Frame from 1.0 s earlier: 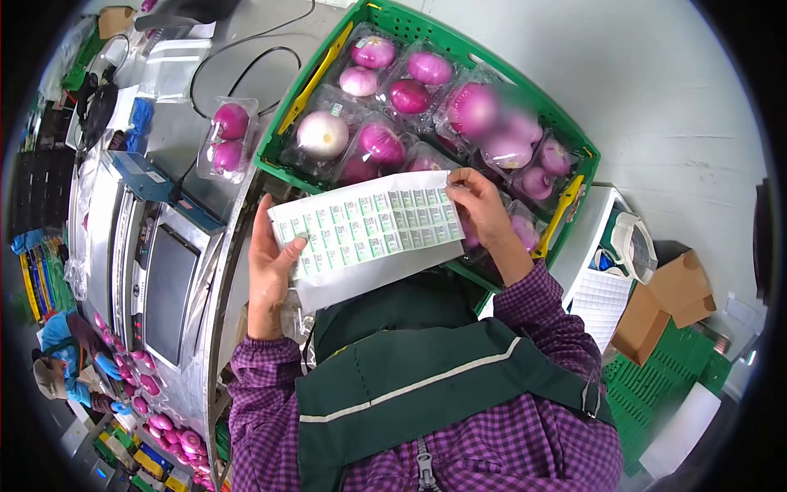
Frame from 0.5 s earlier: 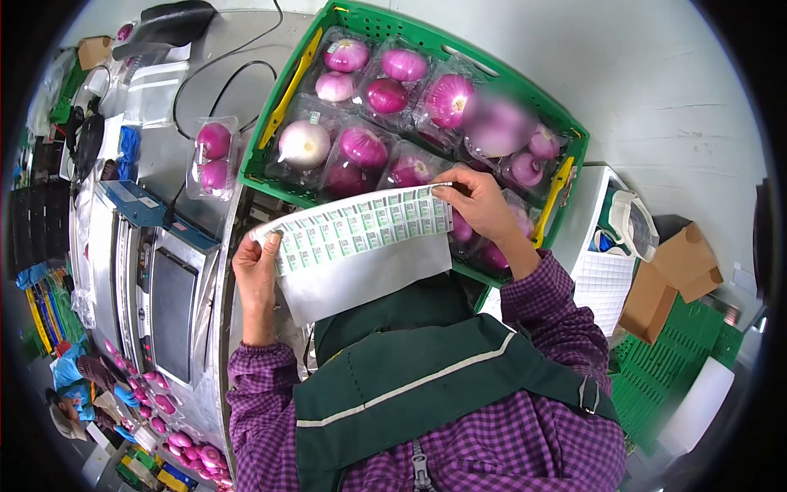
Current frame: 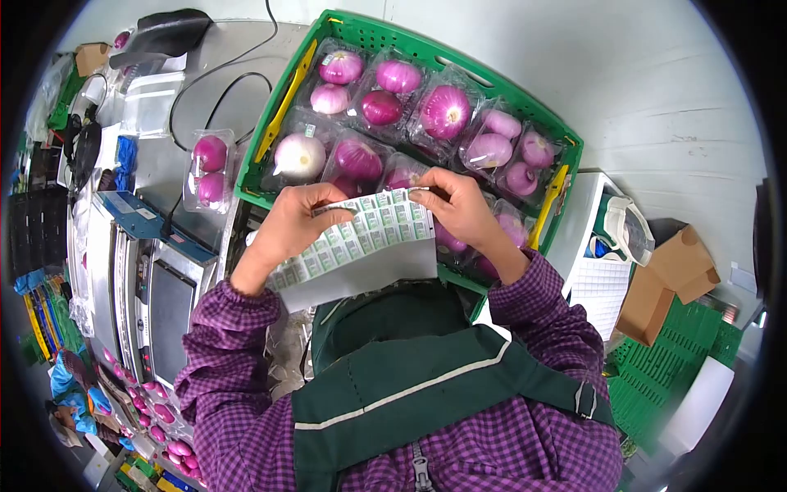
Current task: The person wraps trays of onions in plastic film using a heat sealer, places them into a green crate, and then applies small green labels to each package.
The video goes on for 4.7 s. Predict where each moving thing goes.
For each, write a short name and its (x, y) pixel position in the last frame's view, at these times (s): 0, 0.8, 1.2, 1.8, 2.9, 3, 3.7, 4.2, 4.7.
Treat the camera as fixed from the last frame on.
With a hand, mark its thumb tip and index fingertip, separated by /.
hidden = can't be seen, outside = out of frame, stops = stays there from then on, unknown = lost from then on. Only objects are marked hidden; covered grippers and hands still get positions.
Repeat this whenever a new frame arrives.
white sheet of green labels: (354, 248) (331, 266) (328, 271) (342, 288) (339, 292) (341, 292) (387, 301) (386, 297) (389, 291)
small green label: (416, 192) (385, 73) stops
small green label: hidden hidden hidden (372, 224) (341, 162) stops
left hand: (347, 218)/(343, 208) (313, 231)/(314, 229) (316, 237)/(316, 236) (335, 250)/(334, 248) (328, 256)/(330, 253) (329, 257)/(332, 253) (380, 266)/(378, 264) (380, 262)/(378, 261) (384, 252)/(382, 252)
right hand: (415, 194)/(418, 196) (384, 71)/(388, 69) (378, 67)/(381, 62) (381, 220)/(378, 214) (342, 155)/(349, 147) (345, 166)/(351, 155) (430, 188)/(429, 184) (427, 180)/(428, 175) (412, 241)/(408, 231)

